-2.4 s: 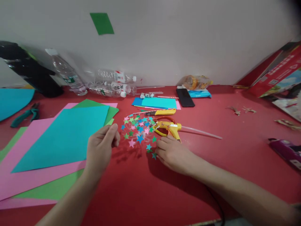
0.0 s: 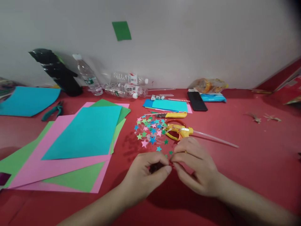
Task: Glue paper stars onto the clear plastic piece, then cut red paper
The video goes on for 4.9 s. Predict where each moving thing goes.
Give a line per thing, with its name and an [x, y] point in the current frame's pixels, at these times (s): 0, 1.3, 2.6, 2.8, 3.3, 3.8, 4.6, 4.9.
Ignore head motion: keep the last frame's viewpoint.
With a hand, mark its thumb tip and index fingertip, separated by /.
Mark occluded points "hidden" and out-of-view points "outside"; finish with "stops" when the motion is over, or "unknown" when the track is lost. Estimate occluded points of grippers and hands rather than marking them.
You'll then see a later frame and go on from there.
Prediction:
clear plastic piece decorated with paper stars: [150, 130] [151, 133] [153, 131] [152, 130] [159, 131] [164, 131] [159, 130] [162, 127]
yellow hot glue gun: [181, 130] [181, 130] [181, 130] [181, 130] [180, 128] [203, 125] [180, 110] [189, 106]
left hand: [171, 168]/[169, 179] [133, 131]/[130, 132] [152, 148]/[152, 157] [149, 147]/[149, 158] [154, 125]/[154, 132] [160, 119]/[159, 125] [148, 126]/[145, 132] [145, 126]/[143, 131]
right hand: [177, 163]/[172, 167] [153, 113]/[150, 111] [157, 148]/[162, 155] [162, 143]/[165, 146] [182, 133]/[186, 136] [198, 135]/[191, 129] [174, 113]/[172, 113] [183, 112]/[180, 108]

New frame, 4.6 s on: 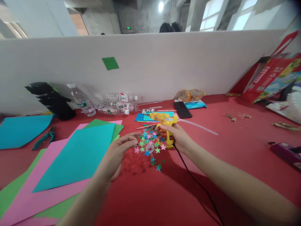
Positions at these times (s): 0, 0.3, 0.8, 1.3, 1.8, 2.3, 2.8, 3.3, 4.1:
clear plastic piece decorated with paper stars: [150, 142] [152, 139] [152, 142] [156, 143] [145, 140] [143, 139] [146, 139] stops
yellow hot glue gun: [166, 121] [173, 117] [171, 124] [167, 126] [162, 127] [169, 126] [175, 125] [178, 128] [177, 139]
left hand: [139, 140]/[137, 146] [136, 140]/[135, 146] [143, 138]/[141, 142] [146, 137]/[143, 142] [137, 132]/[135, 134] [136, 133]/[134, 136] [136, 132]/[134, 135] [136, 130]/[135, 133] [145, 132]/[147, 137]
right hand: [161, 125]/[160, 126] [167, 123]/[166, 120] [166, 129]/[165, 127] unknown

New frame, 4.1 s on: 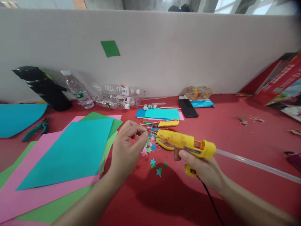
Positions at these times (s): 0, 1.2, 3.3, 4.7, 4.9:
yellow hot glue gun: [187, 145] [186, 143] hidden [178, 132] [178, 132]
left hand: [146, 132]/[148, 139] [145, 131]/[148, 139] [139, 142]/[139, 147] [159, 174]/[153, 149] [163, 176]/[153, 148]

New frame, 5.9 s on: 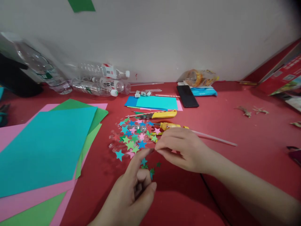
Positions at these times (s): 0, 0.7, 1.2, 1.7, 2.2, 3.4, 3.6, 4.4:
red paper star: [152, 150] [150, 154] [149, 155] [148, 155] [146, 156] [145, 155] stops
left hand: [155, 181]/[149, 149] [153, 167]/[151, 156] [148, 158]/[149, 161] [147, 158]/[147, 159] [144, 154]/[142, 157] [145, 161]/[146, 161] [144, 162]/[147, 162] [139, 167]/[141, 159]
right hand: [160, 149]/[156, 153] [158, 152]/[156, 156] [153, 157]/[154, 163] [152, 158]/[153, 162] [152, 157]/[149, 158] [152, 158]/[145, 154] [153, 163]/[145, 160] [153, 158]/[148, 156]

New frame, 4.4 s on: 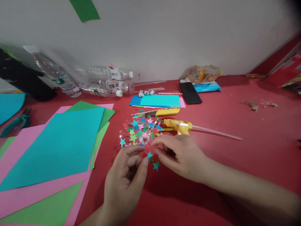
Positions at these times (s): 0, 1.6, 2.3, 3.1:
red paper star: [149, 148] [149, 151] [155, 148] [149, 148]
left hand: [145, 157]/[147, 150] [111, 131]/[114, 125] [111, 127]/[118, 125] [124, 135]/[122, 123]
right hand: [158, 150]/[153, 149] [170, 129]/[157, 119] [161, 117]/[151, 115] [169, 129]/[158, 123]

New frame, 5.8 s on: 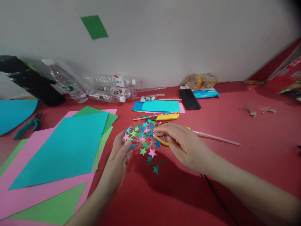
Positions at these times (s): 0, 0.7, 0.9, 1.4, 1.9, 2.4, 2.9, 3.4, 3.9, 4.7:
right hand: [171, 139]/[153, 132] [158, 137]/[157, 127] [158, 138]/[155, 128] [159, 136]/[154, 127] [160, 133]/[156, 126] [162, 134]/[155, 129] [161, 137]/[154, 129] [168, 139]/[171, 146] [158, 163]/[160, 164] [158, 163]/[163, 165]

